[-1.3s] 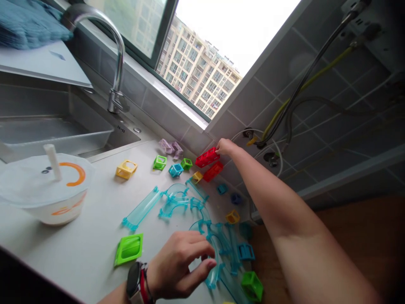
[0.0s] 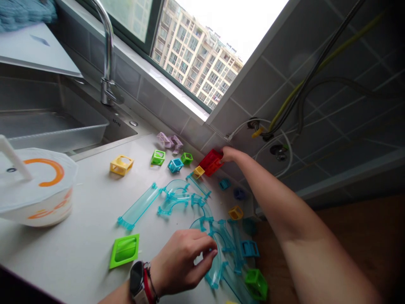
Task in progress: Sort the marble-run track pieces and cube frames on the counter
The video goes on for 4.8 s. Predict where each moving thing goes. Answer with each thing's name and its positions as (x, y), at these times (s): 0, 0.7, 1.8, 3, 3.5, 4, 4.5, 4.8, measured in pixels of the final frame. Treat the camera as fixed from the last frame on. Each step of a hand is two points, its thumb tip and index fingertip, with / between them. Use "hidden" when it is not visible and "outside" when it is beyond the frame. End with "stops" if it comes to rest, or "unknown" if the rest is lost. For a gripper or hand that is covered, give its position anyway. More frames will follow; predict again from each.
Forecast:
green cube frame: (125, 251) (125, 251) (125, 251) (149, 270) (150, 267) (172, 265) (200, 253) (192, 256)
green cube frame: (158, 157) (158, 157) (158, 157) (158, 157) (157, 160) (167, 198) (159, 231) (159, 236)
left hand: (214, 253)/(216, 260) (212, 252)/(212, 259) (205, 259)/(207, 263) (172, 205)/(178, 185) (172, 163)/(170, 156) (186, 219)/(184, 196) (171, 248)/(169, 217) (171, 252)/(169, 221)
right hand: (218, 161)/(221, 158) (216, 160)/(217, 157) (196, 250)/(188, 248) outside/(163, 270) outside/(163, 273) (171, 297)/(186, 265) (197, 268)/(200, 246) (185, 273)/(193, 249)

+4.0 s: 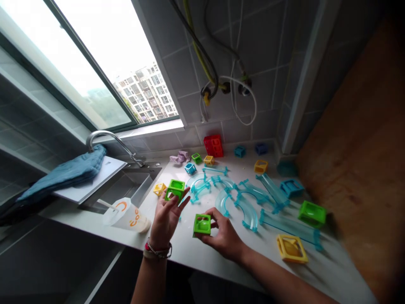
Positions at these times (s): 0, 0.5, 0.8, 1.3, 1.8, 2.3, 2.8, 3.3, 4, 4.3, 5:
green cube frame: (202, 225) (216, 210) (213, 215) (211, 216) (211, 220) (211, 226) (214, 222) (213, 228) (212, 225) (211, 233) (216, 228)
green cube frame: (176, 191) (190, 211) (191, 214) (193, 214) (197, 217) (198, 216) (198, 219) (199, 221) (196, 225) (194, 233) (200, 226)
left hand: (177, 194)/(176, 184) (187, 214)/(183, 200) (189, 216)/(186, 202) (192, 217)/(187, 202) (194, 219)/(190, 203) (196, 219)/(192, 206) (196, 220)/(192, 208) (197, 218)/(195, 211) (196, 231)/(188, 211) (196, 243)/(190, 220) (200, 242)/(195, 209)
right hand: (198, 237)/(202, 219) (206, 218)/(213, 206) (204, 224)/(211, 210) (201, 228)/(205, 209) (208, 212)/(203, 218) (199, 232)/(206, 219) (201, 232)/(208, 215) (205, 230)/(204, 220) (199, 238)/(204, 214) (196, 251)/(198, 221) (199, 245)/(204, 216)

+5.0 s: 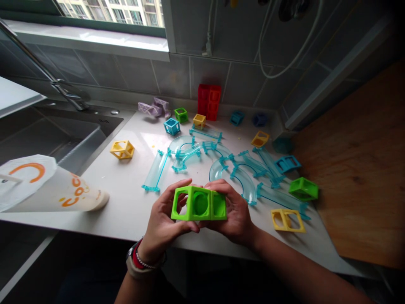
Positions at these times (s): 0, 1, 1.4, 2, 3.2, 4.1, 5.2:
green cube frame: (218, 206) (192, 202) (189, 202) (187, 202) (188, 170) (190, 177) (183, 186)
green cube frame: (192, 203) (208, 192) (208, 193) (207, 194) (181, 145) (181, 161) (182, 163)
green cube frame: (181, 115) (181, 115) (181, 115) (181, 115) (181, 115) (178, 116) (214, 182)
left hand: (203, 229)/(191, 182) (196, 205)/(191, 184) (199, 211)/(186, 180) (198, 212)/(182, 185) (167, 136)/(188, 142) (173, 158)/(185, 156) (181, 155)/(187, 147)
right hand: (198, 231)/(208, 192) (202, 207)/(205, 182) (202, 208)/(206, 183) (199, 210)/(204, 186) (186, 87)/(184, 96) (176, 118)/(178, 115) (219, 183)/(222, 173)

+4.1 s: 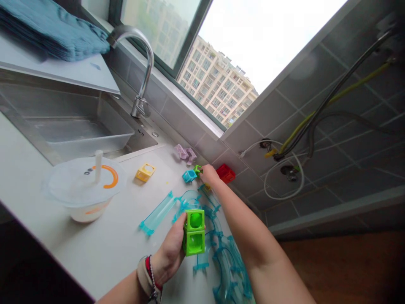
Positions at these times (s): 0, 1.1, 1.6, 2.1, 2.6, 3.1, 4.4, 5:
green cube frame: (196, 242) (196, 254) (200, 251) (202, 256) (199, 256) (198, 256) hidden hidden
green cube frame: (196, 220) (204, 230) (206, 228) (201, 232) (199, 231) (198, 230) (198, 249) (196, 246)
green cube frame: (199, 171) (216, 263) (215, 252) (218, 249) (216, 251) (215, 250) (227, 261) (224, 263)
left hand: (189, 213)/(201, 219) (211, 225)/(210, 215) (215, 235)/(210, 216) (212, 244)/(208, 218) (213, 242)/(205, 217) (211, 245)/(206, 219) (214, 283)/(218, 243) (213, 283)/(217, 245)
right hand: (198, 172)/(200, 170) (227, 271)/(224, 257) (216, 257)/(221, 248) (221, 259)/(227, 246) (217, 260)/(223, 245) (212, 265)/(224, 244) (218, 277)/(221, 251) (211, 278)/(216, 256)

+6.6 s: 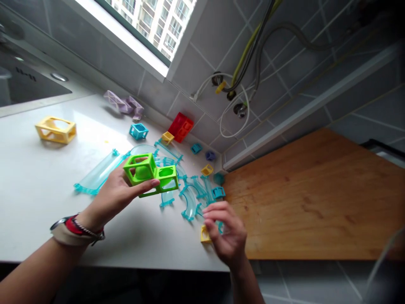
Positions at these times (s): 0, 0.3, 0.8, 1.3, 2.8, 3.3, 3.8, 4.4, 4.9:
green cube frame: (147, 187) (149, 190) (149, 191) (149, 194) (152, 202) (150, 203) (150, 200) (150, 199) (149, 204)
green cube frame: (140, 169) (142, 172) (143, 173) (146, 175) (160, 186) (158, 184) (155, 180) (156, 180) (160, 186)
green cube frame: (167, 178) (168, 183) (168, 183) (169, 189) (168, 205) (167, 205) (167, 202) (166, 199) (164, 210)
green cube frame: (221, 211) (223, 212) (228, 206) (201, 199) (185, 191) (187, 189) (177, 182) (177, 181) (178, 190)
left hand: (162, 182)/(154, 162) (162, 186)/(154, 165) (164, 185)/(155, 166) (162, 188)/(156, 169) (165, 201)/(165, 171) (164, 199)/(162, 173) (163, 192)/(160, 171) (164, 193)/(159, 172) (166, 198)/(162, 173)
right hand: (204, 224)/(201, 220) (225, 211)/(224, 201) (229, 209)/(231, 197) (209, 195)/(204, 184) (176, 201)/(187, 177) (177, 198)/(194, 173) (178, 198)/(192, 174) (169, 204)/(190, 176) (169, 206)/(187, 177)

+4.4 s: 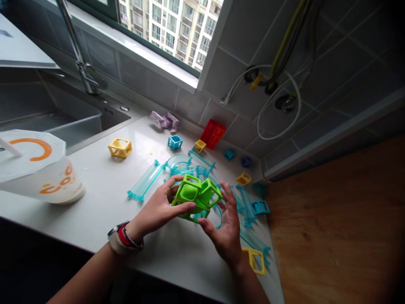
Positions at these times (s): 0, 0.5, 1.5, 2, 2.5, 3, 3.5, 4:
green cube frame: (183, 211) (182, 216) (178, 215) (178, 216) (175, 198) (180, 207) (179, 207) (183, 219)
green cube frame: (188, 191) (192, 197) (186, 194) (186, 195) (177, 178) (188, 188) (187, 188) (193, 198)
green cube frame: (199, 213) (197, 225) (195, 224) (195, 223) (195, 198) (199, 214) (198, 212) (201, 229)
green cube frame: (209, 193) (210, 204) (204, 202) (204, 201) (196, 178) (206, 194) (205, 193) (210, 208)
left hand: (196, 205)/(191, 181) (198, 212)/(194, 182) (196, 206)/(194, 186) (195, 208)/(194, 185) (180, 181)/(186, 170) (188, 188)/(193, 179) (187, 188)/(191, 178) (194, 198)/(196, 192)
right hand: (202, 219)/(224, 187) (201, 221)/(221, 189) (187, 241)/(217, 197) (188, 239)/(217, 196) (189, 228)/(218, 191) (210, 211)/(212, 203) (209, 216)/(218, 193) (185, 239)/(220, 195)

